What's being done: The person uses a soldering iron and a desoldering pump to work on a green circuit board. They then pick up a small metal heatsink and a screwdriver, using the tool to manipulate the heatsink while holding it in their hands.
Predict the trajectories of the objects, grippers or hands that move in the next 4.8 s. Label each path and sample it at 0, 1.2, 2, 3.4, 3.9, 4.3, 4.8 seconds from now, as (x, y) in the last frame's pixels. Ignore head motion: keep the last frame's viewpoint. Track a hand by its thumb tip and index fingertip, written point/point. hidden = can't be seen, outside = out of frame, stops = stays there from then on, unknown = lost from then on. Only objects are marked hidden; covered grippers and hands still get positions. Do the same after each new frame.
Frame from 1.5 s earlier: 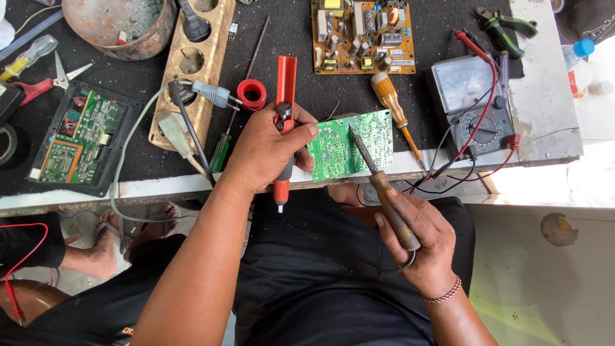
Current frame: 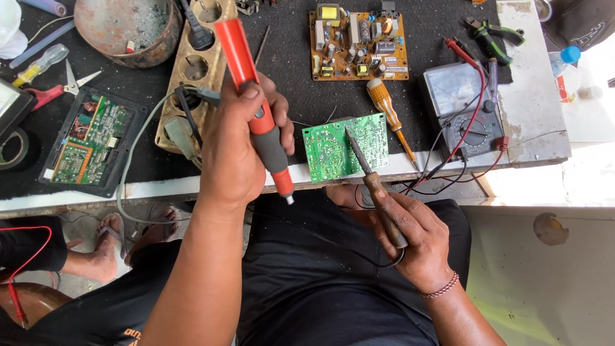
wooden-handled soldering iron: (375, 185) (373, 186) (390, 190) (376, 186) (375, 197) (397, 193) (404, 195)
red and grey desoldering pump: (261, 120) (311, 82) (263, 85) (231, 96) (231, 92) (277, 81) (293, 73)
left hand: (257, 94)/(264, 94) (335, 87)/(332, 74) (304, 86)/(291, 67) (219, 70)/(235, 74) (233, 89)/(233, 62) (296, 74)/(264, 30) (305, 76)/(281, 33)
right hand: (376, 217)/(379, 196) (373, 218)/(376, 196) (383, 221)/(398, 196) (373, 221)/(383, 194) (374, 230)/(385, 206) (389, 228)/(409, 205) (395, 230)/(415, 206)

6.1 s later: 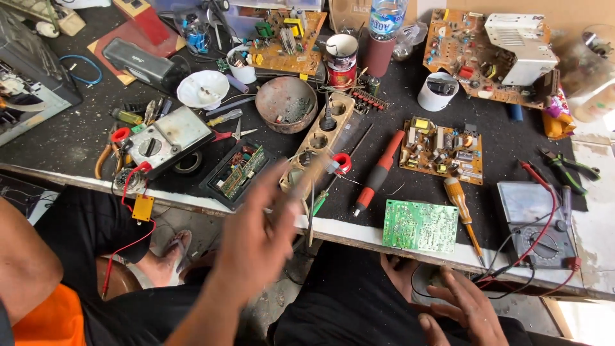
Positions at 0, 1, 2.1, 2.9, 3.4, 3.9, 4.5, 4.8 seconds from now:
wooden-handled soldering iron: (306, 181) (281, 113) (282, 120) stops
green circuit board with tan component side: (420, 227) (420, 227) (445, 284) (404, 296) (409, 301) (405, 302) (406, 309) (406, 309)
small finned metal heatsink: hidden hidden (452, 255) (403, 310) (422, 339) (410, 337) stops
left hand: (292, 206)/(283, 165) (288, 132)/(273, 107) (407, 287)/(448, 252) (396, 266)/(402, 235) (410, 298)/(414, 250) (417, 286)/(420, 255) (417, 280)/(428, 263) (413, 277)/(427, 261)
right hand: (424, 317)/(448, 272) (431, 328)/(442, 287) (475, 320)/(517, 282) outside/(439, 320) outside/(426, 331) outside/(416, 317) stops

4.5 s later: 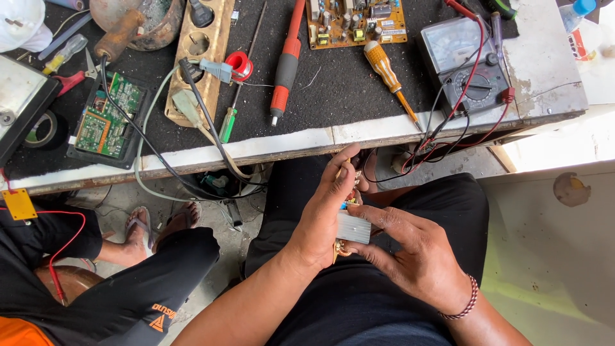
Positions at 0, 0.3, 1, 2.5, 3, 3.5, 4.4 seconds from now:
green circuit board with tan component side: (344, 202) (344, 202) (364, 203) (357, 263) (359, 264) (363, 259) (358, 268)
small finned metal heatsink: (354, 229) (352, 229) (377, 215) (365, 280) (369, 282) (371, 278) (367, 286)
left hand: (346, 169)/(360, 148) (341, 167)/(358, 146) (385, 262)/(370, 162) (344, 297)/(372, 249) (347, 299)/(370, 253) (350, 280)/(375, 237) (346, 292)/(368, 259)
right hand: (352, 254)/(355, 210) (349, 254)/(354, 211) (372, 240)/(380, 199) (352, 298)/(352, 238) (358, 295)/(351, 234) (351, 291)/(358, 236) (355, 301)/(352, 251)

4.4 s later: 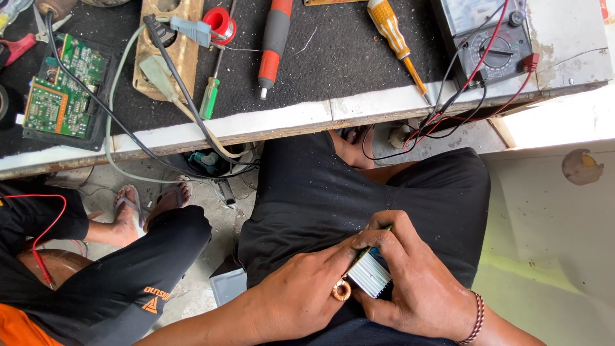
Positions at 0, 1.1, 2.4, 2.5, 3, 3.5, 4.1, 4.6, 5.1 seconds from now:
green circuit board with tan component side: (359, 256) (361, 235) (368, 247) (370, 249) (371, 251) (370, 251) (379, 237) (367, 212) (374, 244)
small finned metal heatsink: (369, 275) (370, 256) (374, 270) (374, 273) (375, 276) (376, 277) (401, 260) (399, 217) (404, 235)
left hand: (348, 282)/(370, 246) (337, 269)/(365, 207) (351, 280)/(379, 221) (348, 282)/(378, 223) (356, 282)/(377, 226) (352, 283)/(377, 227) (374, 314)/(367, 174) (398, 245)/(337, 144) (377, 229)/(375, 170)
right hand: (357, 290)/(354, 238) (354, 287)/(399, 185) (360, 284)/(372, 214) (356, 286)/(373, 220) (360, 292)/(376, 221) (361, 290)/(374, 217) (378, 274)/(398, 194) (375, 302)/(399, 185) (382, 296)/(387, 212)

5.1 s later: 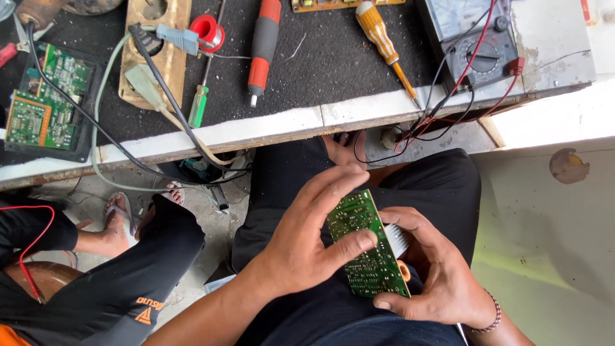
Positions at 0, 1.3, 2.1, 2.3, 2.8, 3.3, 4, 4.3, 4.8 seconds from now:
green circuit board with tan component side: (367, 250) (373, 261) (371, 265) (371, 267) (370, 268) (371, 269) (372, 269) (339, 242) (355, 249)
small finned metal heatsink: (396, 240) (393, 246) (391, 251) (392, 252) (391, 254) (391, 255) (390, 256) (412, 249) (420, 236)
left hand: (369, 236)/(366, 176) (391, 202)/(375, 211) (383, 203)/(371, 217) (383, 203)/(369, 220) (382, 204)/(369, 220) (381, 205)/(372, 217) (380, 205)/(370, 222) (316, 172)/(310, 199) (364, 179)/(346, 205)
right hand: (376, 301)/(379, 216) (361, 301)/(368, 230) (357, 306)/(389, 255) (358, 309)/(391, 258) (358, 312)/(387, 257) (360, 315)/(391, 260) (359, 319)/(392, 262) (389, 264)/(419, 255) (379, 263)/(414, 236)

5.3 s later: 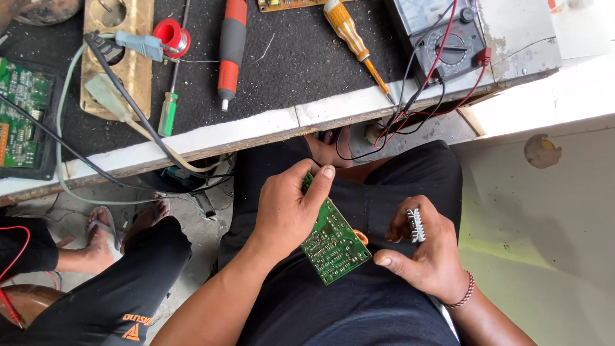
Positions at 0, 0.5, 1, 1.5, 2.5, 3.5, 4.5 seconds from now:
green circuit board with tan component side: (331, 236) (346, 207) (354, 207) (300, 73) (304, 86) stops
small finned metal heatsink: (415, 226) (418, 214) (437, 212) (449, 195) (390, 187) (310, 156) (325, 173)
orange-handled screwdriver: (357, 47) (357, 47) (357, 47) (357, 47) (357, 47) (369, 5) (394, 220)
left hand: (328, 169)/(320, 193) (320, 169)/(322, 179) (333, 194)/(333, 180) (281, 95)/(292, 108) (367, 185)/(360, 146) (321, 165)/(310, 149) (318, 154)/(342, 152)
right hand: (378, 259)/(398, 227) (377, 222)/(400, 222) (390, 214)/(417, 218) (423, 209)/(424, 197) (403, 198)/(381, 191) (374, 42)/outside (399, 240)/(397, 211)

